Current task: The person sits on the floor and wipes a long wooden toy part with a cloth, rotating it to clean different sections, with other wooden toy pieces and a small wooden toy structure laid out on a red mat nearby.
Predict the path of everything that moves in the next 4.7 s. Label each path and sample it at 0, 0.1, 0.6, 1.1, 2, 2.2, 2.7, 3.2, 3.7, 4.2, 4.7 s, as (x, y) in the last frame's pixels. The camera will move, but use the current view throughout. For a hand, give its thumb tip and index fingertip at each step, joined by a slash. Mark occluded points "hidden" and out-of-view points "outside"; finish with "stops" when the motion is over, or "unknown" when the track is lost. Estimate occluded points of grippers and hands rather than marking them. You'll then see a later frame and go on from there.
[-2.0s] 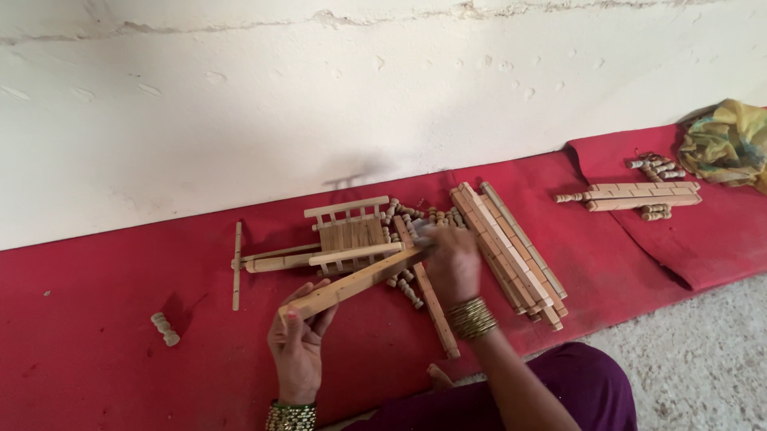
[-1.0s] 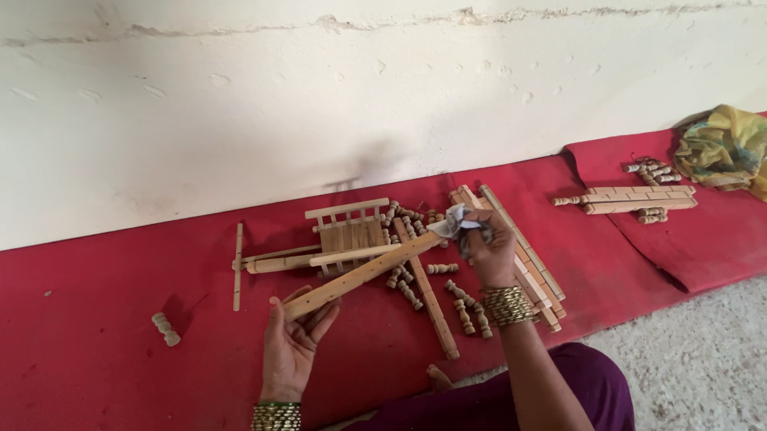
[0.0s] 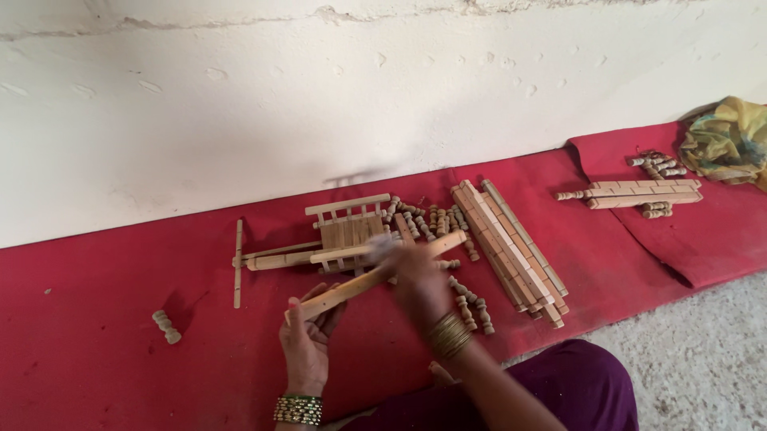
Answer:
long notched wooden bar with holes: (369, 279) (385, 276) (361, 270) (382, 265) (362, 267) (357, 271) (372, 266) (383, 272) (364, 269) (360, 272) (358, 280)
small grey-white cloth: (382, 248) (326, 287) (435, 208) (314, 294) (391, 252) (425, 240) (368, 275) (318, 300) (463, 222) (446, 235) (367, 272)
left hand: (292, 301)/(320, 291) (292, 302)/(320, 291) (272, 302)/(306, 286) (277, 305)/(311, 294) (273, 310)/(304, 286) (281, 300)/(311, 277) (273, 304)/(308, 286) (295, 308)/(324, 295) (270, 303)/(304, 283) (281, 295)/(307, 287) (273, 303)/(312, 286)
right hand: (391, 265)/(382, 265) (347, 297)/(336, 300) (435, 235)/(429, 230) (349, 301)/(344, 298) (396, 245)/(389, 244) (429, 230)/(427, 225) (376, 266)/(371, 271) (326, 318)/(319, 313) (463, 220)/(460, 204) (444, 228)/(437, 221) (373, 276)/(367, 273)

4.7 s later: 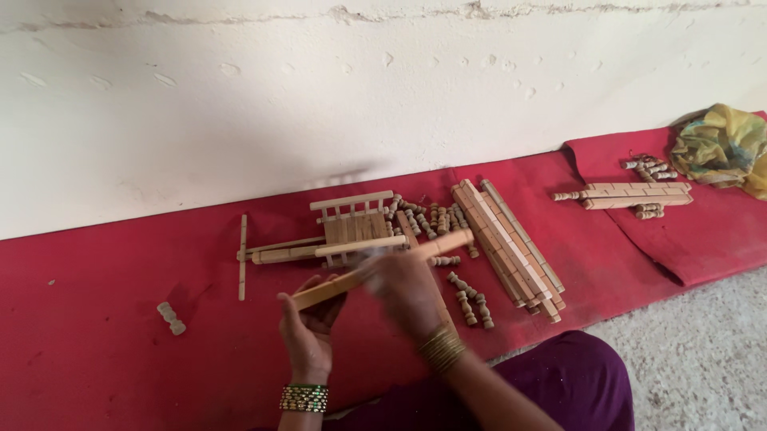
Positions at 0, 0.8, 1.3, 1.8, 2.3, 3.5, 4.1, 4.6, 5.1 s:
long notched wooden bar with holes: (362, 274) (366, 265) (379, 264) (367, 276) (365, 269) (368, 263) (384, 276) (364, 267) (376, 258)
small grey-white cloth: (370, 267) (423, 235) (307, 300) (445, 246) (432, 241) (349, 258) (304, 285) (453, 226) (377, 247)
left hand: (279, 296)/(315, 280) (268, 297)/(308, 277) (278, 296)/(317, 279) (276, 294)/(315, 275) (280, 284)/(310, 277) (270, 291)/(300, 283) (277, 292)/(308, 286) (267, 289)/(297, 276) (285, 288)/(305, 276)
right hand: (376, 270)/(370, 268) (411, 244)/(405, 243) (319, 322)/(309, 308) (458, 239)/(449, 232) (435, 241)/(439, 233) (367, 264)/(348, 262) (313, 307)/(298, 298) (456, 225)/(451, 217) (393, 265)/(371, 259)

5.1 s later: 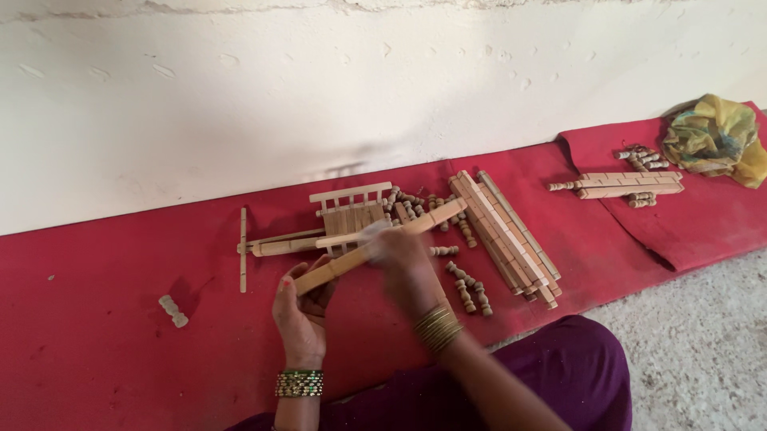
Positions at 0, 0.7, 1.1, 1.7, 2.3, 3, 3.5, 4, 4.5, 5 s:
long notched wooden bar with holes: (376, 247) (375, 261) (516, 186) (504, 212) (512, 227) stops
small grey-white cloth: (376, 237) (404, 249) (532, 205) (519, 218) (392, 230) (333, 223) (290, 218) (342, 254) (323, 265) (435, 205)
long notched wooden bar: (304, 244) (304, 244) (304, 244) (304, 244) (304, 244) (306, 244) (315, 219) (366, 248) (380, 242) (387, 250)
left hand: (286, 279)/(305, 267) (271, 284)/(297, 271) (271, 291)/(292, 285) (286, 289)/(299, 284) (288, 284)/(300, 278) (294, 287)/(305, 279) (295, 281)/(302, 273) (301, 277)/(309, 267) (304, 278)/(311, 262) (286, 272)/(312, 263)
right hand: (392, 254)/(371, 249) (417, 252)/(405, 236) (519, 201)/(523, 192) (508, 217)/(508, 206) (381, 236)/(375, 222) (302, 247)/(311, 224) (296, 229)/(290, 219) (351, 254)/(339, 253) (353, 287)/(336, 284) (434, 218)/(424, 205)

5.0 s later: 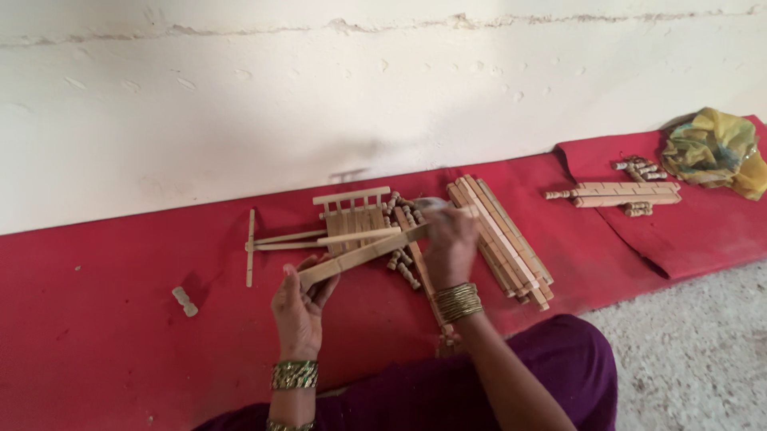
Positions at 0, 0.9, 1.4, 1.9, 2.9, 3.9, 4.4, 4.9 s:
small grey-white cloth: (430, 210) (379, 232) (402, 242) (380, 279) (438, 215) (371, 260) (447, 218) (342, 283)
left hand: (289, 268)/(313, 261) (282, 278)/(311, 269) (279, 286)/(305, 272) (304, 293)/(324, 280) (287, 289)/(312, 275) (296, 294)/(318, 280) (286, 290)/(310, 278) (292, 291)/(312, 280)
right hand: (429, 222)/(420, 209) (386, 253)/(372, 241) (404, 227)/(404, 228) (326, 311)/(319, 286) (438, 207)/(435, 201) (399, 274)/(380, 254) (442, 217)/(442, 209) (358, 276)/(350, 272)

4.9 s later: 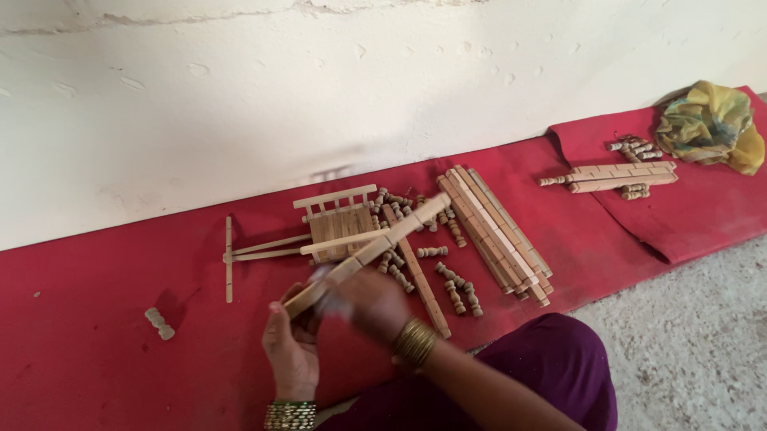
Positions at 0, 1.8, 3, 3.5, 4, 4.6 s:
small grey-white cloth: (328, 291) (333, 297) (436, 217) (339, 275) (450, 206) (314, 293)
long notched wooden bar: (366, 254) (374, 261) (351, 265) (370, 264) (361, 268) (375, 259)
left hand: (273, 305)/(295, 290) (288, 308)/(311, 293) (257, 311)/(284, 288) (276, 310)/(302, 289) (267, 297)/(301, 287) (283, 306)/(304, 291)
right hand: (345, 283)/(336, 279) (347, 293)/(344, 288) (428, 215)/(425, 201) (342, 276)/(341, 263) (448, 206)/(445, 196) (329, 291)/(316, 285)

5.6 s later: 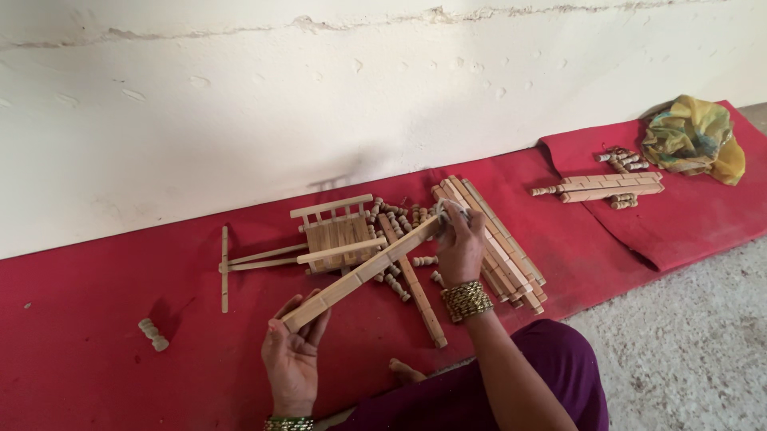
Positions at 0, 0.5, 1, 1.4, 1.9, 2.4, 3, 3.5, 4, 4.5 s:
small grey-white cloth: (449, 212) (330, 284) (320, 297) (429, 221) (450, 219) (325, 295) (319, 312) (392, 247) (433, 219) (332, 281)
long notched wooden bar: (363, 272) (366, 270) (357, 269) (353, 277) (357, 275) (372, 275) (373, 270) (351, 267) (336, 255) (370, 259)
left hand: (268, 321)/(297, 298) (267, 324)/(295, 306) (265, 322)/(293, 299) (262, 322)/(291, 300) (265, 309)/(293, 303) (275, 317)/(306, 301) (268, 309)/(301, 291) (251, 309)/(286, 290) (233, 279)/(268, 268) (254, 295)/(290, 278)
right hand: (432, 214)/(429, 212) (345, 289)/(334, 279) (339, 304)/(329, 292) (425, 220)/(422, 209) (448, 218)/(447, 208) (340, 295)/(336, 292) (332, 302)/(321, 295) (394, 253)/(386, 243) (418, 218)/(418, 212) (343, 280)/(331, 273)

